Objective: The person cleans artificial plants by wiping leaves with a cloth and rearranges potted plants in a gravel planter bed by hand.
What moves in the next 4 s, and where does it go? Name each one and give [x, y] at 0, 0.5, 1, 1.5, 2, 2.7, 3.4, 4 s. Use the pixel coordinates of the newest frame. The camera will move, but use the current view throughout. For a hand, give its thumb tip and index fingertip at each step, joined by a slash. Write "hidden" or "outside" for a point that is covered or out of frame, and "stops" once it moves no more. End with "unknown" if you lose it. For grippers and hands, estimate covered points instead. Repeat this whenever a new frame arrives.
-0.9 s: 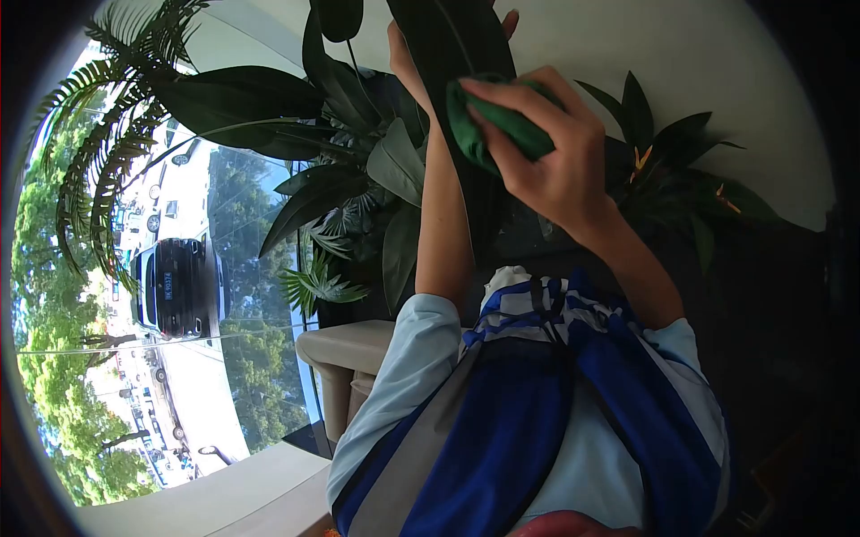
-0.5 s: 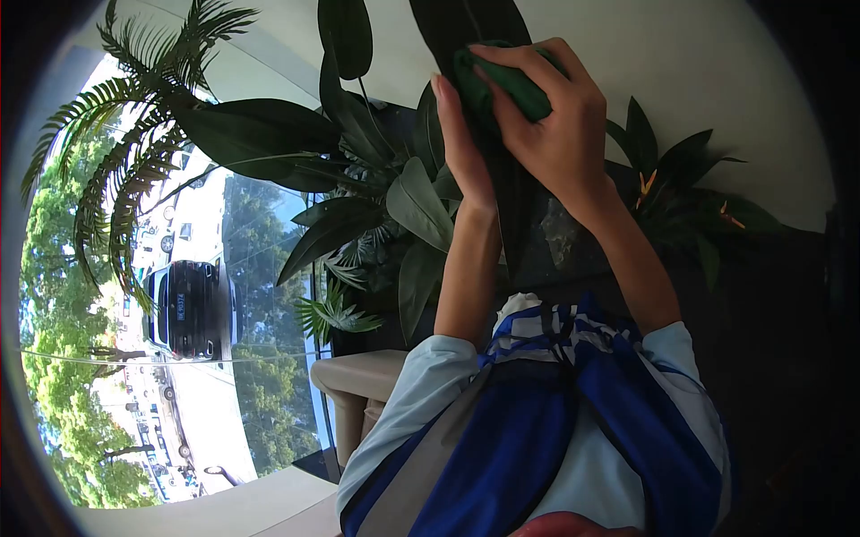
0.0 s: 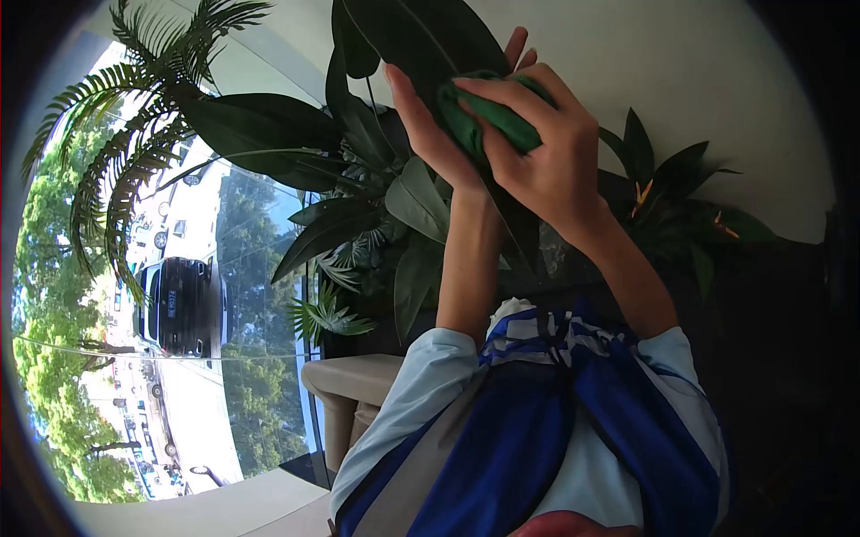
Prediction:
green cleaning cloth: [489, 115] [495, 189] [505, 219] [507, 158] [523, 126] [494, 203] [533, 115] [523, 167]
large oval dark green artificial leaf: [433, 51] [396, 84] [378, 56] [359, 14] [381, 13] [437, 38] [414, 72] [425, 65]
left hand: [386, 79]/[447, 29] [361, 99]/[409, 40] [346, 75]/[372, 1] [392, 132]/[429, 49] [422, 197]/[458, 133] [363, 214]/[412, 129] [474, 202]/[471, 150] [469, 204]/[480, 153]
right hand: [480, 130]/[466, 99] [480, 185]/[468, 155] [494, 220]/[480, 184] [501, 166]/[474, 122] [509, 148]/[479, 88] [504, 223]/[462, 191] [518, 138]/[495, 94] [527, 171]/[501, 137]

